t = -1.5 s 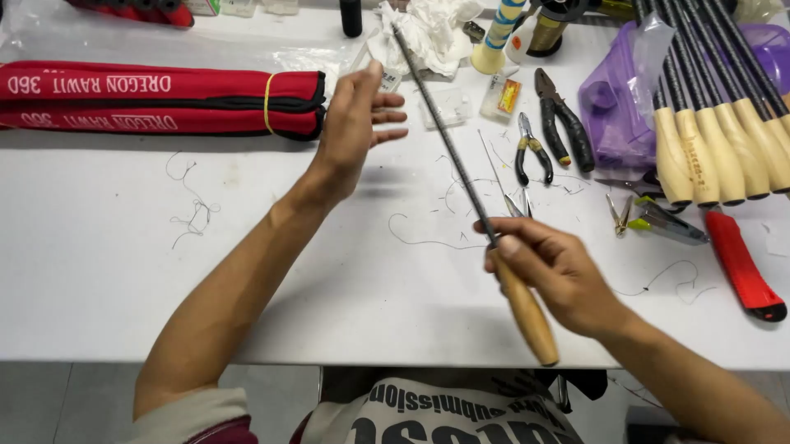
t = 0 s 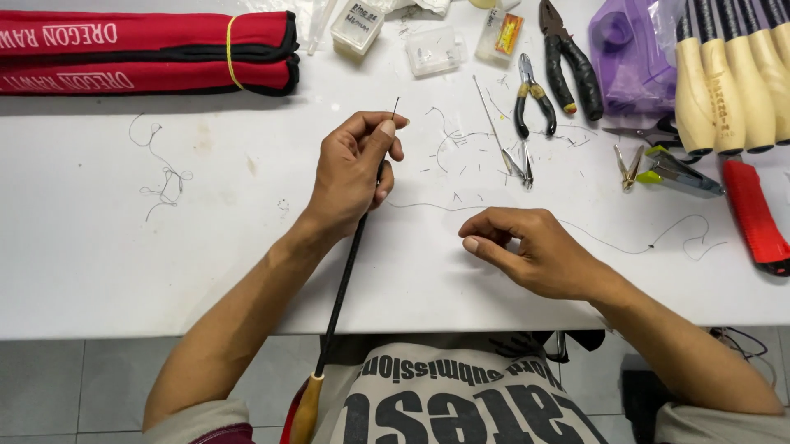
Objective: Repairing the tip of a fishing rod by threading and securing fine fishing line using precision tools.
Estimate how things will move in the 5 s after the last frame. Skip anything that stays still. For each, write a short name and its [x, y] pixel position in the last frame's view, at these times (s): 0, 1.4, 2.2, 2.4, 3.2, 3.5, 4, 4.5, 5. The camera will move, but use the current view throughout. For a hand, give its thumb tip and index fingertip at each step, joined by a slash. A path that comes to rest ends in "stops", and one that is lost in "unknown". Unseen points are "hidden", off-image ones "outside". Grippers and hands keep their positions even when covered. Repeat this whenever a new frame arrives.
black fishing rod with wooden handle: [346, 274] [370, 280] [371, 284] [372, 286] [383, 287] [390, 286] [385, 305] [374, 321] [373, 325]
long thin dark line: [570, 226] [529, 205] [504, 211] [513, 209] [548, 218] [553, 216] [579, 230] stops
left hand: [387, 122]/[405, 122] [437, 161]/[454, 169] [439, 171]/[453, 182] [438, 171]/[454, 177] [460, 153]/[468, 169] [466, 155]/[480, 162] [472, 183]/[485, 177] [468, 191]/[470, 161] [473, 194]/[475, 157]
right hand: [470, 244]/[461, 239] [480, 181]/[496, 143] [484, 173]/[461, 143] [475, 171]/[453, 174] [550, 110]/[543, 119] [547, 122]/[543, 132] [510, 176]/[512, 167] [501, 186]/[498, 180] [506, 186]/[504, 180]

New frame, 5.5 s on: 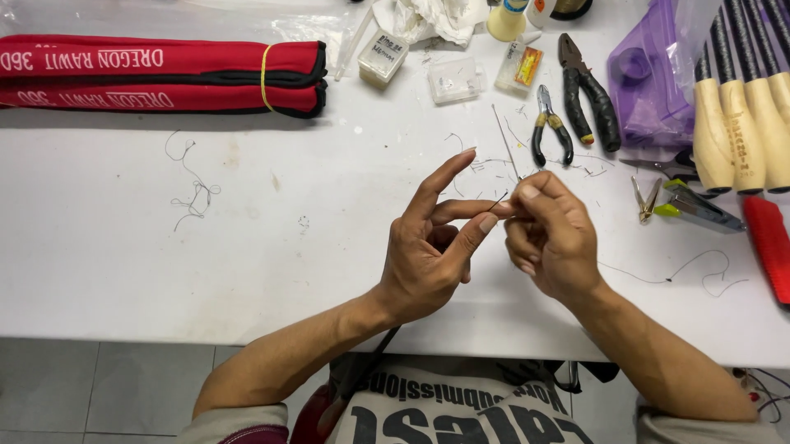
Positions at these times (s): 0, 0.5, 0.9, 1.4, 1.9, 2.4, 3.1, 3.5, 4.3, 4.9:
black fishing rod with wooden handle: [393, 333] [396, 330] [397, 329] [400, 324] [395, 326] [390, 336] [388, 341] [389, 339] [404, 317] [406, 318]
long thin dark line: [601, 264] [598, 262] [599, 261] [599, 261] [595, 260] [594, 259] [595, 260] [596, 260] [610, 267] [617, 269]
left hand: [486, 220]/[470, 152] [496, 223]/[473, 149] [494, 221]/[475, 149] [494, 220]/[473, 146] [487, 218]/[495, 204] [485, 217]/[493, 203] [485, 217]/[496, 190] [484, 217]/[497, 190] [479, 215]/[494, 194] [483, 223]/[501, 203]
right hand: [528, 193]/[521, 200] [511, 202]/[508, 226] [517, 199]/[511, 216] [517, 198]/[510, 211] [541, 208]/[538, 212] [509, 215]/[508, 212] [511, 212]/[508, 211] [514, 210]/[512, 200] [513, 225]/[501, 181] [521, 210]/[505, 191]

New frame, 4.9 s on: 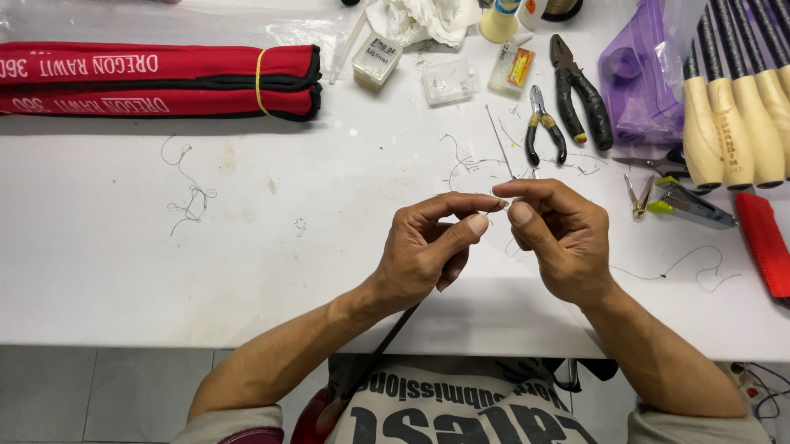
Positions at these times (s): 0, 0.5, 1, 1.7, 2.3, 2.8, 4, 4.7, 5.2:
left hand: [478, 223]/[495, 204] [494, 226]/[506, 206] [488, 202]/[501, 209] [481, 201]/[495, 213] [484, 203]/[496, 214] [482, 203]/[494, 207] [475, 216]/[476, 211] [475, 216]/[481, 209] [475, 217]/[483, 211]
right hand: [516, 210]/[499, 191] [512, 210]/[506, 199] [512, 207]/[508, 209] [513, 217]/[504, 222] [511, 217]/[502, 224] [502, 222]/[495, 230] [516, 223]/[504, 222] [517, 216]/[506, 216] [519, 213]/[508, 215]

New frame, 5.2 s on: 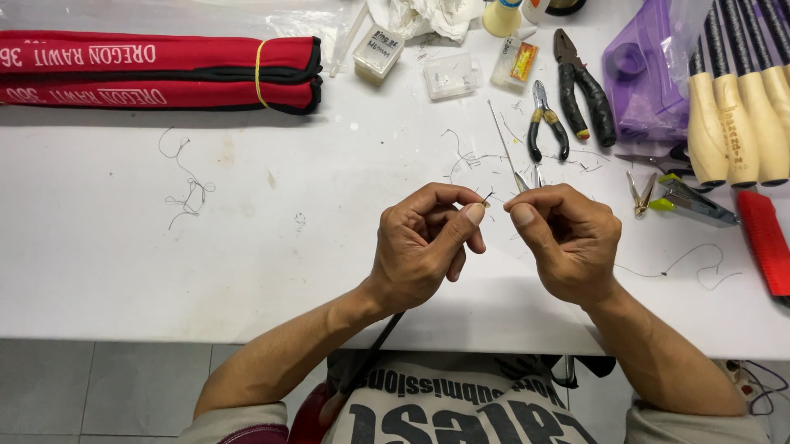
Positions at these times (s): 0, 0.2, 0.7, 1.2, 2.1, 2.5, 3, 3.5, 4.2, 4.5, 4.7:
long thin dark line: [615, 265] [615, 265] [618, 264] [620, 266] [620, 266] [613, 267] [580, 254] [571, 255] [527, 248] [515, 247] [509, 245]
brass-colored nail clipper: [641, 195] [641, 195] [641, 195] [641, 195] [641, 195] [641, 195] [637, 195] [634, 195] [518, 200] [504, 208] [500, 205]
left hand: [477, 211]/[484, 204] [473, 211]/[483, 204] [470, 206]/[485, 202] [465, 205]/[486, 206] [468, 209]/[490, 208] [480, 212]/[480, 197] [470, 202]/[466, 206] stops
right hand: [520, 207]/[509, 209] [521, 207]/[510, 209] [524, 208]/[512, 210] [523, 208]/[512, 210] [520, 210]/[510, 211] [505, 209]/[496, 216] [583, 197]/[594, 168] [643, 196]/[656, 194] [516, 219]/[534, 203] [502, 230]/[542, 188] [494, 229]/[534, 195]

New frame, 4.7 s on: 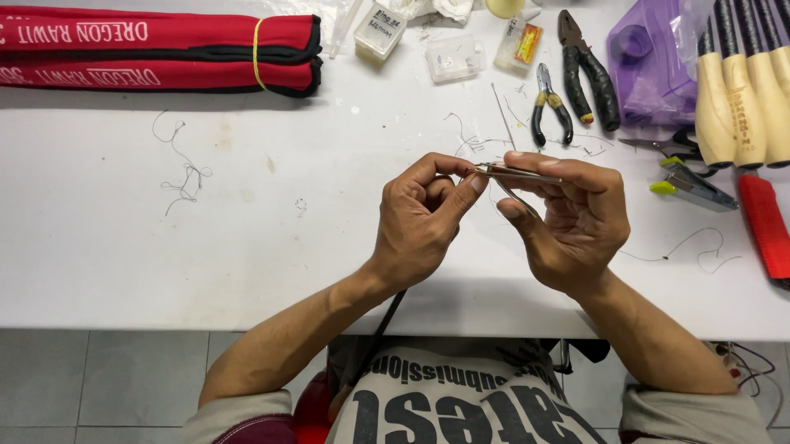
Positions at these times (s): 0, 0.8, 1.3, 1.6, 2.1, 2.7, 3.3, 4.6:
black fishing rod with wooden handle: [395, 305] [395, 304] [396, 303] [396, 303] [396, 302] [394, 302] [397, 304] [404, 286]
long thin dark line: [521, 223] [541, 228] [540, 228] [541, 228] [542, 228] [576, 231] [534, 225] [530, 182]
brass-colored nail clipper: [515, 180] [507, 186] [500, 188] [501, 188] [501, 187] [590, 148] [598, 169] [598, 169]
right hand: [506, 207]/[548, 172] [497, 213]/[543, 186] [489, 212]/[532, 194] [489, 213]/[531, 195] [488, 211]/[528, 192] [576, 165]/[587, 117] [545, 193]/[494, 138] [535, 179]/[529, 189]

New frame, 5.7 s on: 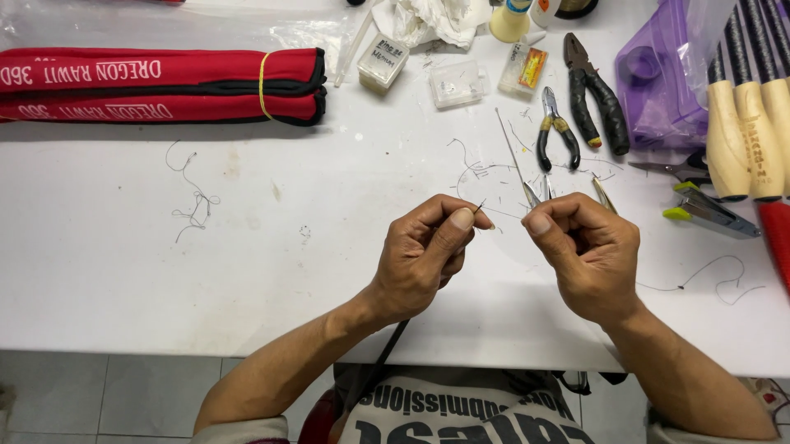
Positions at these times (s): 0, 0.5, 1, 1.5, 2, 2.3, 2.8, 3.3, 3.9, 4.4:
black fishing rod with wooden handle: [400, 329] [399, 329] [399, 332] [396, 341] [390, 349] [385, 357] [391, 343] [389, 333] stops
long thin dark line: [525, 221] [524, 220] [520, 223] [533, 217] [536, 249] [502, 266] [499, 244] [527, 229] [535, 221] [539, 218]
left hand: [461, 217]/[485, 223] [472, 226]/[477, 217] [470, 225]/[483, 223] [487, 243]/[497, 238] [491, 243]/[497, 235] [486, 241]/[498, 235] [472, 222]/[482, 213] [456, 216]/[467, 209] stops
right hand: [532, 214]/[527, 223] [530, 216]/[526, 224] [527, 220]/[522, 228] [546, 204]/[530, 213] [556, 248]/[544, 248] [512, 267]/[503, 269] [509, 254]/[499, 252] [535, 233]/[539, 230] [540, 226]/[548, 220] [544, 222]/[553, 219]

